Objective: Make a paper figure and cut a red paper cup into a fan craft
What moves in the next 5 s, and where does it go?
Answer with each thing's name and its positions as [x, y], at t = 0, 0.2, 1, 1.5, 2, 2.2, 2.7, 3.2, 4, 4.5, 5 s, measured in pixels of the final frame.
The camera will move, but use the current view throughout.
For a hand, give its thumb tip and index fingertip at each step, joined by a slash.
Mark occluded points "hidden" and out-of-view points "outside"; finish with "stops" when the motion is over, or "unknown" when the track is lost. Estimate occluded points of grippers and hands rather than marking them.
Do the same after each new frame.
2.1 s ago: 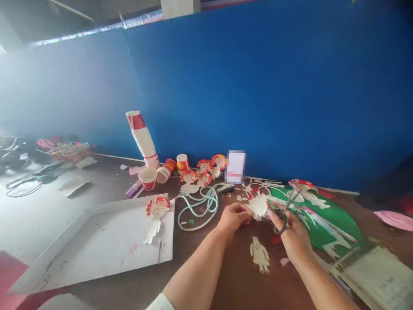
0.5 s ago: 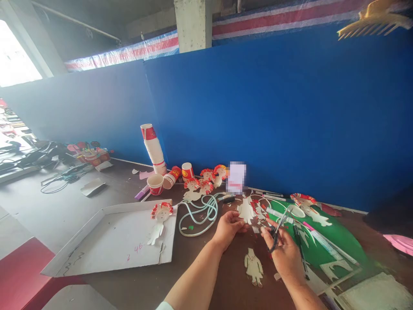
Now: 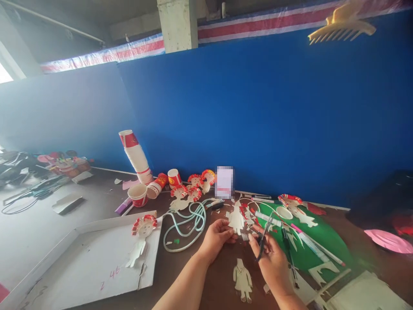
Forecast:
black-handled scissors: [263, 239] [259, 239] [254, 239] [252, 236] [257, 237] [259, 237] [258, 238] [256, 238] [248, 239] [248, 234] [246, 239]
right hand: [250, 237]/[253, 227] [247, 239]/[249, 227] [245, 239]/[251, 236] [246, 238]/[253, 232] [253, 238]/[258, 233] [255, 238]/[263, 239] [253, 239]/[264, 250] [249, 237]/[264, 253] [247, 243]/[252, 247] [248, 241]/[248, 240] [293, 231]/[292, 236]

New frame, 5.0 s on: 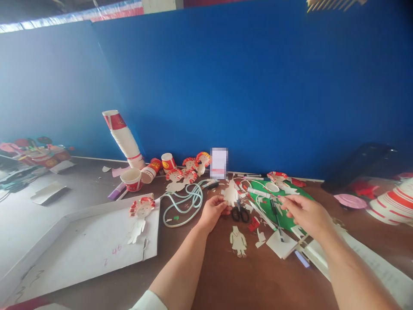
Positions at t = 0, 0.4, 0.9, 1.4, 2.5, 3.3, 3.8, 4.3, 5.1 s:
white paper figure cutout: [230, 194] [231, 195] [234, 212] [214, 228] [231, 233] [237, 240] [234, 241] [235, 239] [233, 232]
white marker with green end: [260, 212] [260, 212] [260, 210] [238, 219] [266, 213] [265, 218] [243, 239] [266, 233] [258, 236]
left hand: [231, 201]/[225, 202] [232, 203]/[226, 203] [234, 222]/[229, 221] [217, 239]/[209, 238] [234, 241]/[225, 240] [236, 226]/[234, 237] [230, 214]/[229, 216] [233, 230]/[234, 236] [234, 254]/[237, 242]
right hand: [281, 198]/[280, 203] [275, 220]/[273, 222] [265, 219]/[266, 219] [240, 231]/[242, 231] [261, 220]/[264, 222] [267, 227]/[269, 207] [249, 250]/[240, 235] [258, 233]/[253, 221] [252, 236]/[246, 224]

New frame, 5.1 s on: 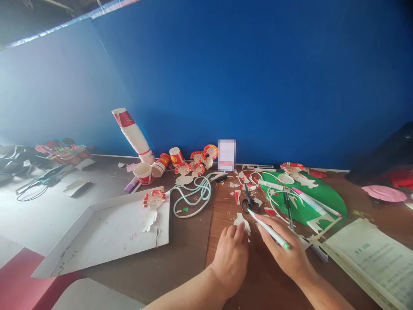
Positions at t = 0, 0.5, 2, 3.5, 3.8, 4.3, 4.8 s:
white paper figure cutout: [242, 224] [242, 224] [236, 201] stops
white marker with green end: [268, 229] [268, 230] [255, 198] [249, 195] [245, 196] stops
left hand: [244, 245]/[247, 234] [246, 249]/[246, 245] [241, 214]/[240, 210] [239, 209]/[240, 205] [239, 209]/[240, 203] stops
right hand: [262, 228]/[255, 216] [262, 229]/[255, 217] [250, 197]/[246, 188] [243, 195]/[241, 192] [241, 195]/[238, 193] stops

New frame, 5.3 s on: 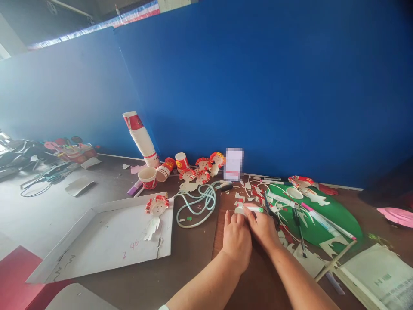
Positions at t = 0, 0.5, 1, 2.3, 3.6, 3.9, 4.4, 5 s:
white marker with green end: [252, 208] [252, 209] [253, 209] [253, 215] [266, 215] [260, 223] [254, 221] [254, 220]
left hand: [245, 226]/[247, 213] [247, 228]/[248, 214] [243, 226]/[243, 220] [244, 230]/[244, 220] [240, 206]/[238, 209] stops
right hand: [247, 208]/[244, 206] [247, 208]/[243, 206] [247, 208]/[244, 206] [246, 215]/[246, 206] [258, 212]/[256, 199] [250, 217]/[248, 208] [247, 217]/[243, 208] [248, 216]/[244, 207]

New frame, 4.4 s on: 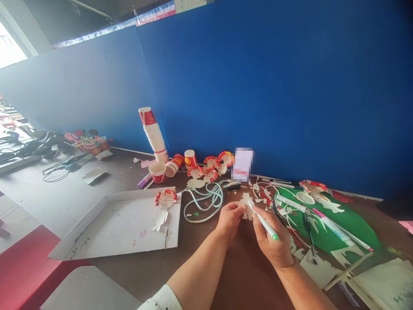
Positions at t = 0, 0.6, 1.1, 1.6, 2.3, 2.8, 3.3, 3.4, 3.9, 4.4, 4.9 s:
white marker with green end: [263, 221] [263, 220] [264, 221] [264, 222] [264, 222] [264, 222] [263, 222] [262, 221] [273, 226] [270, 217] [274, 215]
right hand: [255, 216]/[253, 208] [257, 216]/[253, 207] [256, 217]/[253, 208] [256, 217]/[253, 210] [256, 217]/[254, 209] [255, 217]/[253, 210] [255, 217]/[253, 210] [255, 217]/[253, 210] [259, 216]/[257, 208] [259, 211]/[262, 203] [261, 208]/[264, 204]

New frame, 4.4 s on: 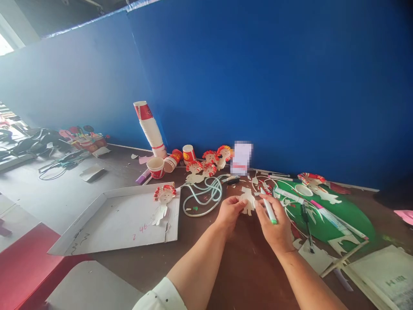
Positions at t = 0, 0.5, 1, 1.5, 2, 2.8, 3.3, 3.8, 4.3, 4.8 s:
white paper figure cutout: [248, 200] [251, 200] [248, 206] [248, 208] stops
white marker with green end: [269, 209] [273, 207] [263, 209] [260, 212] [269, 203] [261, 205] stops
left hand: [250, 200]/[248, 201] [250, 200]/[248, 200] [245, 211]/[241, 197] [249, 223]/[255, 227] [256, 236]/[252, 228] [256, 236]/[253, 221] [256, 242]/[253, 222] stops
right hand: [258, 203]/[261, 196] [260, 200]/[263, 197] [256, 207]/[258, 199] [256, 211]/[255, 204] [261, 202]/[258, 199] [254, 205]/[251, 203] stops

